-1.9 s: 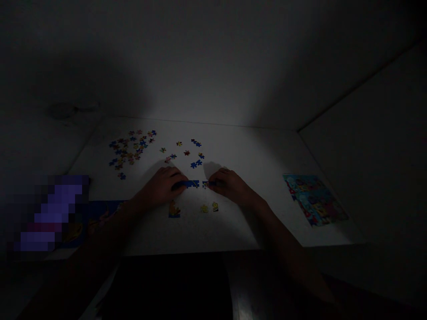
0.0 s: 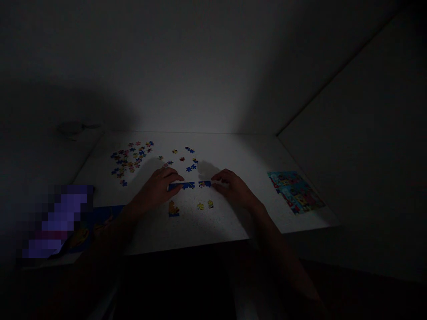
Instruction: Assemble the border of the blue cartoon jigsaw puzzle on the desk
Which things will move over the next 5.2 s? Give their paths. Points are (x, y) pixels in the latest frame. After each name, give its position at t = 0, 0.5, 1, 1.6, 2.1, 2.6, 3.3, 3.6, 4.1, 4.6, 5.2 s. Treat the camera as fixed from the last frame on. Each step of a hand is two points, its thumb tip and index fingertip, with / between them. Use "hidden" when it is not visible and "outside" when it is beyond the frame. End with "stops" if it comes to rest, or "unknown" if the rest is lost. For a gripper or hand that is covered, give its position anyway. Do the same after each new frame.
dark blue puzzle edge piece: (195, 161) (195, 161) (195, 161) (195, 161) (195, 161) (195, 161) (197, 159) (201, 162) (204, 165) (212, 172) (215, 176)
left hand: (182, 184)/(183, 182) (200, 223)/(204, 213) (205, 226)/(209, 210) (204, 224)/(208, 209) (200, 227)/(206, 211) (199, 226)/(207, 211) (196, 225)/(201, 218) (195, 225)/(200, 221) (199, 224)/(204, 214) stops
right hand: (213, 185)/(211, 183) (216, 213)/(210, 205) (218, 210)/(212, 207) (219, 210)/(213, 206) (217, 210)/(212, 206) (222, 195)/(217, 192) (199, 165)/(194, 161) (202, 164)/(199, 163) (206, 166)/(203, 165) (215, 172)/(211, 172) (215, 208)/(215, 207)

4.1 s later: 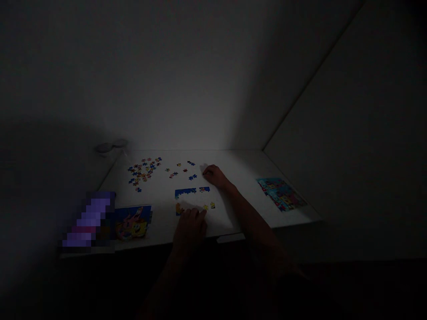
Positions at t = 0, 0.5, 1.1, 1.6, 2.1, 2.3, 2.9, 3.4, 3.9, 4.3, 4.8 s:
dark blue puzzle edge piece: (204, 174) (210, 179) (212, 182) (209, 178) (212, 180) (212, 181) (209, 194) (209, 200) (209, 197) (213, 193) (212, 194)
right hand: (205, 176)/(203, 175) (212, 180)/(210, 180) (214, 208)/(214, 208) (210, 178)/(210, 176) (213, 182)/(211, 181) (214, 183)/(212, 183) (211, 194)/(209, 193) (209, 201)/(207, 201) (209, 198)/(207, 198) (214, 192)/(212, 192) (213, 192)/(211, 193)

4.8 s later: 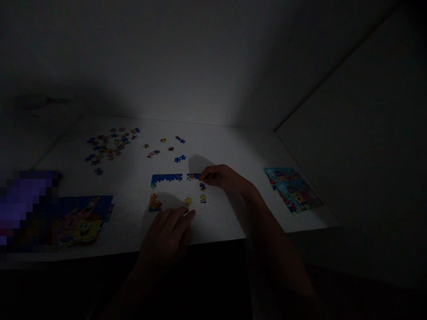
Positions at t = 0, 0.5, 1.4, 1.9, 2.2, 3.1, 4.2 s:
left hand: (187, 225)/(194, 214) (204, 216)/(209, 203) (203, 218)/(208, 205) (203, 219)/(208, 206) (204, 222)/(210, 210) (205, 221)/(210, 208) (201, 224)/(208, 213)
right hand: (204, 182)/(201, 183) (204, 191)/(203, 188) (204, 191)/(203, 188) (203, 188)/(202, 186) (204, 189)/(202, 185) (205, 191)/(202, 187) (205, 174)/(207, 174)

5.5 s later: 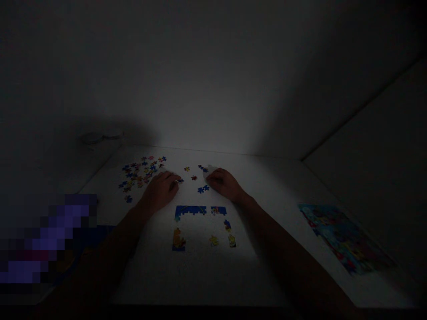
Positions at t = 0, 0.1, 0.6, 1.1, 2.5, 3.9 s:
small greenish puzzle edge piece: hidden hidden (170, 172) (172, 175) (170, 180) (190, 205)
left hand: (176, 184)/(181, 181) (177, 185)/(181, 183) (168, 179)/(173, 174) (168, 180)/(171, 176) (168, 186)/(171, 184) (178, 187)/(183, 184)
right hand: (208, 183)/(206, 182) (207, 185)/(204, 183) (204, 177)/(200, 173) (193, 173)/(187, 170) (205, 200)/(198, 199) (190, 213)/(188, 204)

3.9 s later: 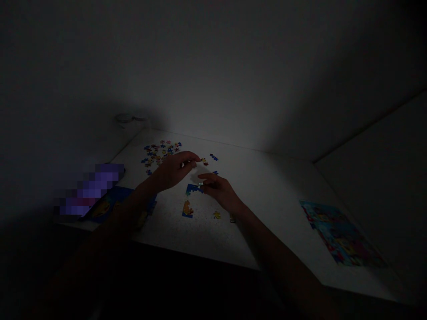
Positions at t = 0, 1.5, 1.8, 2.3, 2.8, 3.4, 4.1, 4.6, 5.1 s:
small greenish puzzle edge piece: (201, 183) (188, 199) (187, 199) (187, 199) (186, 199) (186, 198) stops
left hand: (194, 164)/(198, 164) (184, 223)/(191, 214) (184, 223)/(191, 214) (183, 223)/(190, 214) (182, 222)/(189, 213) (184, 221)/(191, 211) stops
right hand: (201, 189)/(200, 182) (192, 199)/(186, 199) (192, 200)/(186, 200) (190, 201)/(187, 200) (190, 202)/(187, 200) (190, 203)/(189, 200) (191, 200)/(191, 201) (193, 201)/(186, 201) (196, 198)/(186, 196)

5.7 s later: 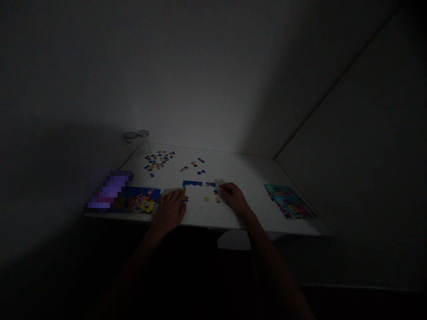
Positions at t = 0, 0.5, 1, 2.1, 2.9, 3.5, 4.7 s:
right hand: (222, 191)/(220, 188) (217, 199)/(215, 196) (217, 198)/(215, 190) (224, 196)/(220, 191) (212, 171)/(209, 169) (197, 162)/(193, 162) (193, 164)/(192, 162)

